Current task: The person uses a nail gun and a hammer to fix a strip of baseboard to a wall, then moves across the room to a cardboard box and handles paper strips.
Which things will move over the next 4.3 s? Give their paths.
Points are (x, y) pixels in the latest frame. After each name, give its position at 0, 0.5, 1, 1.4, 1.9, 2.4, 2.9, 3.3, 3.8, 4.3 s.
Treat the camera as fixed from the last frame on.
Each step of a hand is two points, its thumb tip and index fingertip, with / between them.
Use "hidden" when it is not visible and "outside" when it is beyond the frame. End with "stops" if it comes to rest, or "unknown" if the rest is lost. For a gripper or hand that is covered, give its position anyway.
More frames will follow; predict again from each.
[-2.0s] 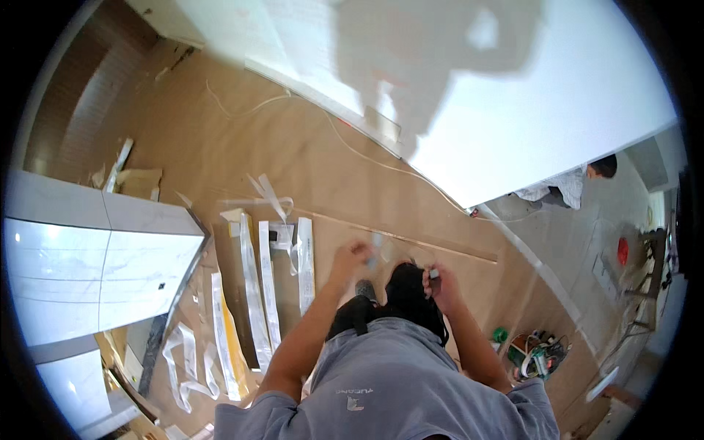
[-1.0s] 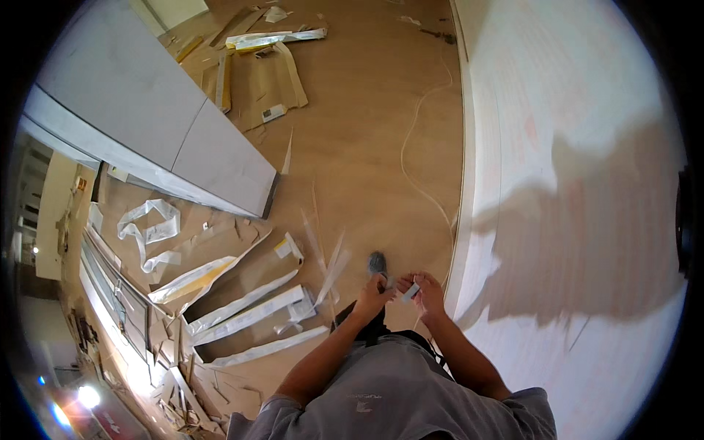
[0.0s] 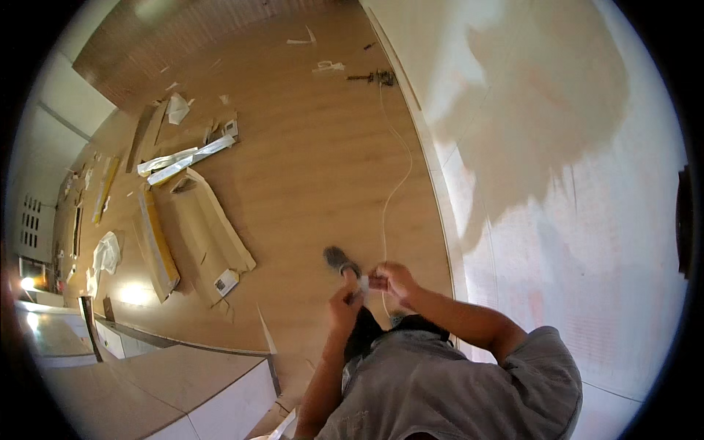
pneumatic nail gun: (384, 78) (384, 78) (384, 78) (384, 78) (384, 78) (384, 78) (384, 78) (388, 82) (373, 56) (369, 51)
long silver nail strip: (364, 284) (289, 92) (273, 53) (277, 27) outside (350, 29) (364, 67) stops
long silver nail strip: (354, 295) (279, 106) (266, 57) (273, 30) outside (350, 31) (366, 70) (371, 64) stops
left hand: (360, 296)/(357, 292) (289, 104)/(288, 106) (271, 57)/(273, 57) (276, 32)/(278, 31) outside (348, 31)/(350, 32) (364, 69)/(366, 71) (371, 63)/(371, 64) stops
right hand: (378, 267)/(372, 271) (435, 216)/(432, 220) (349, 94)/(349, 99) (347, 75)/(346, 78) (319, 82)/(317, 83) (348, 63)/(348, 65) (372, 80)/(375, 81) (383, 90)/(394, 87) (373, 61)/(373, 63) (369, 57)/(367, 59)

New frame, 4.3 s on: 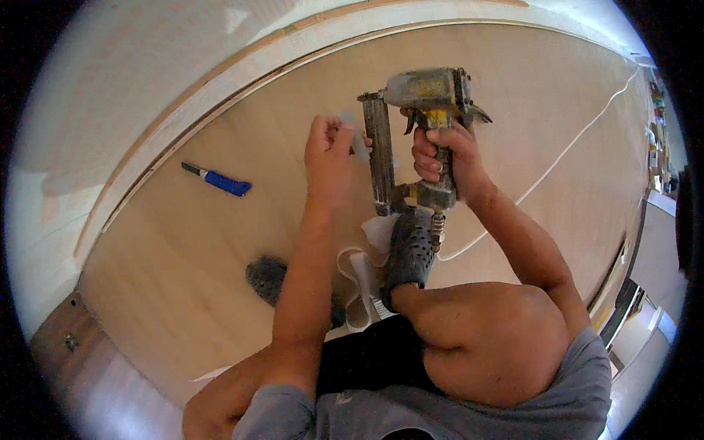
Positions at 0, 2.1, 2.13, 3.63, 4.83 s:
pneumatic nail gun: (420, 130) (457, 102) (455, 103) (451, 93) (395, 114)
long silver nail strip: (354, 136) (401, 86) (400, 87) hidden hidden
left hand: (354, 126)/(350, 123) (401, 88)/(392, 90) (400, 89)/(391, 92) (370, 104)/(381, 102) (300, 65)/(314, 49)
right hand: (433, 129)/(434, 142) (461, 108)/(457, 117) (460, 107)/(457, 117) (465, 93)/(462, 109) (398, 147)/(391, 109)

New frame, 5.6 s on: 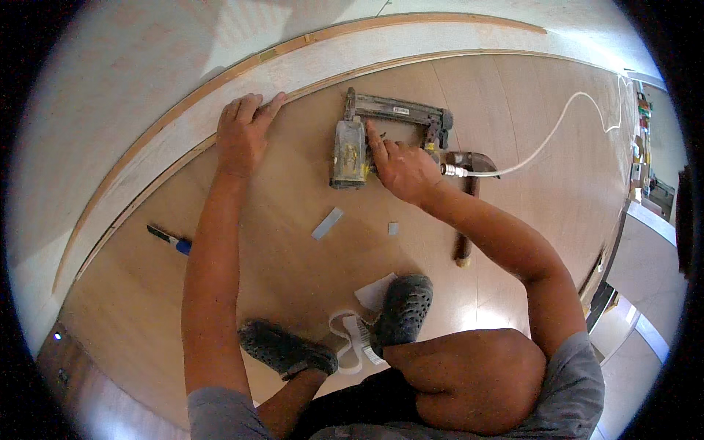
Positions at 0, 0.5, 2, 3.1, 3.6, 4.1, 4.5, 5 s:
pneumatic nail gun: (383, 137) (389, 137) (387, 139) (403, 134) (401, 135) (402, 134) (401, 134) (401, 128)
left hand: (261, 116)/(284, 95) (264, 134)/(286, 115) (250, 147)/(270, 128) (232, 161)/(249, 143) (225, 166)/(244, 148) (221, 173)/(237, 153) (219, 172)/(231, 155) (319, 114)/(346, 100)
right hand: (386, 161)/(373, 123) (392, 160)/(379, 128) (396, 157)/(389, 131) (408, 145)/(404, 125) (406, 147)/(401, 123) (408, 148)/(402, 124) (407, 149)/(402, 125) (405, 144)/(401, 121)

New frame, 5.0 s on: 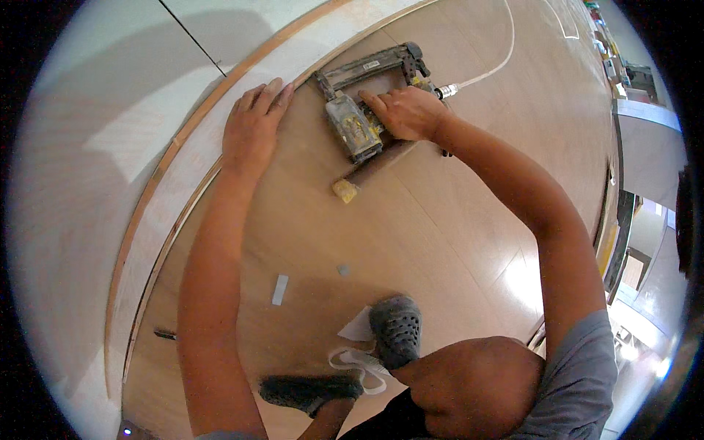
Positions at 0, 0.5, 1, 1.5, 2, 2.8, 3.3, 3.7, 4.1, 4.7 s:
pneumatic nail gun: (368, 97) (367, 97) (371, 95) (370, 100) (360, 121) (325, 171) (333, 182) (335, 188) (334, 193) (338, 197)
left hand: (266, 115)/(290, 86) (264, 114)/(287, 83) (250, 131)/(274, 98) (239, 117)/(263, 85) (131, 193)/(130, 167) (210, 188)/(215, 160) (234, 207)/(239, 180) (233, 217)/(237, 190) (235, 224)/(234, 196) (237, 230)/(241, 202)
right hand: (380, 113)/(366, 89) (380, 112)/(368, 91) (383, 109)/(369, 87) (381, 119)/(361, 91) (378, 150)/(354, 100) (340, 192)/(312, 162) (348, 202)/(322, 176) (349, 209)/(322, 182) (349, 214)/(321, 188) (352, 215)/(332, 190)

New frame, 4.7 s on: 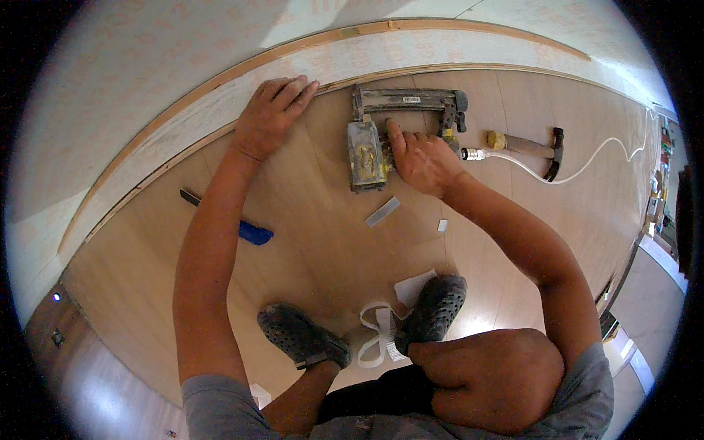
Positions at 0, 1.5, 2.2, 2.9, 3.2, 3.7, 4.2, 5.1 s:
pneumatic nail gun: (399, 130) (398, 107) (332, 136) (326, 131) (328, 129) (338, 126) (284, 184) (251, 168)
left hand: (294, 109)/(315, 84) (146, 196)/(152, 174) (192, 138)/(205, 115) (191, 136)/(205, 112) (191, 137)/(205, 113) (190, 138)/(206, 114) (156, 165)/(149, 145) (172, 160)/(164, 142)
right hand: (403, 152)/(397, 122) (404, 137)/(391, 96) (342, 172)/(320, 121) (330, 152)/(326, 116) (333, 149)/(331, 117) (343, 147)/(336, 113) (296, 209)/(270, 172) (257, 190)/(243, 158)

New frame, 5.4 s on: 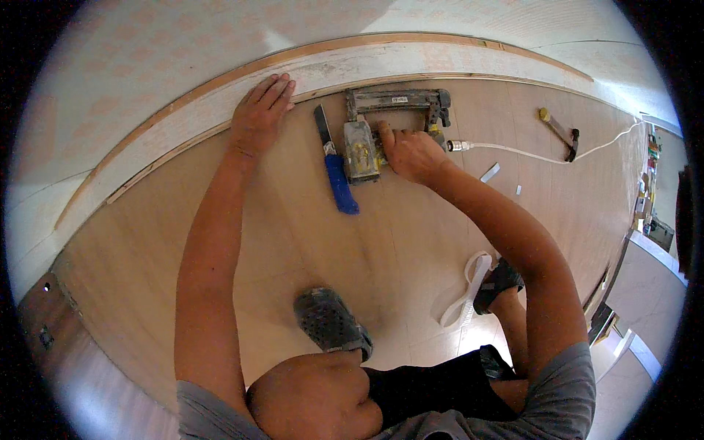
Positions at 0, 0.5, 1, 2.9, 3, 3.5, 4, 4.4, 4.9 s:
pneumatic nail gun: (389, 128) (395, 127) (397, 126) (343, 155) (333, 164) (335, 138) (358, 135) (333, 138) (334, 139)
left hand: (289, 105)/(292, 84) (286, 105)/(291, 81) (282, 106)/(287, 83) (231, 127)/(249, 102) (231, 124)/(251, 99) (235, 124)/(248, 103) stops
right hand: (393, 147)/(387, 122) (398, 146)/(392, 119) (401, 146)/(394, 121) (352, 182)/(339, 144) (340, 193)/(325, 156) (346, 168)/(323, 131) (365, 162)/(348, 127) (343, 166)/(322, 133) (342, 163)/(324, 131)

